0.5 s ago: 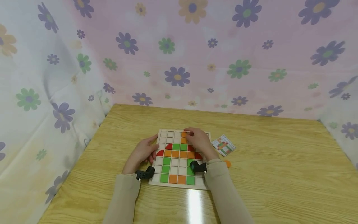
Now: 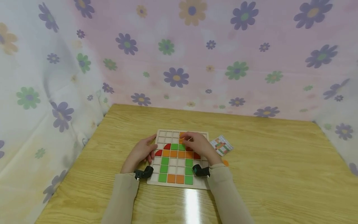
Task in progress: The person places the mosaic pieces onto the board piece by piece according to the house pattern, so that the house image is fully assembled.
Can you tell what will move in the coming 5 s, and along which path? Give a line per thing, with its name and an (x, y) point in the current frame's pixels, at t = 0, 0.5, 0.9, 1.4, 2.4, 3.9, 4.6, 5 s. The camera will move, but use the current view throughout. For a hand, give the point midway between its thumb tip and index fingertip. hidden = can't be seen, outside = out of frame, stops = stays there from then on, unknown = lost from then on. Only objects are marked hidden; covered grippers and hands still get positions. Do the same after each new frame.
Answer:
orange round mosaic piece: (225, 163) (225, 163) (225, 163) (225, 163) (224, 163) (219, 156) (203, 146) (195, 139)
right hand: (184, 140) (193, 146) (203, 151) (223, 151) (228, 163) (222, 159) (205, 147) (198, 139)

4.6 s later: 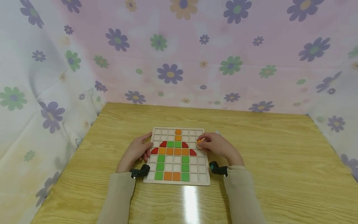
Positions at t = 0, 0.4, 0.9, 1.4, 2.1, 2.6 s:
orange round mosaic piece: (199, 142) (191, 136) (187, 132) stops
right hand: (201, 144) (193, 136) (189, 133) (188, 132) stops

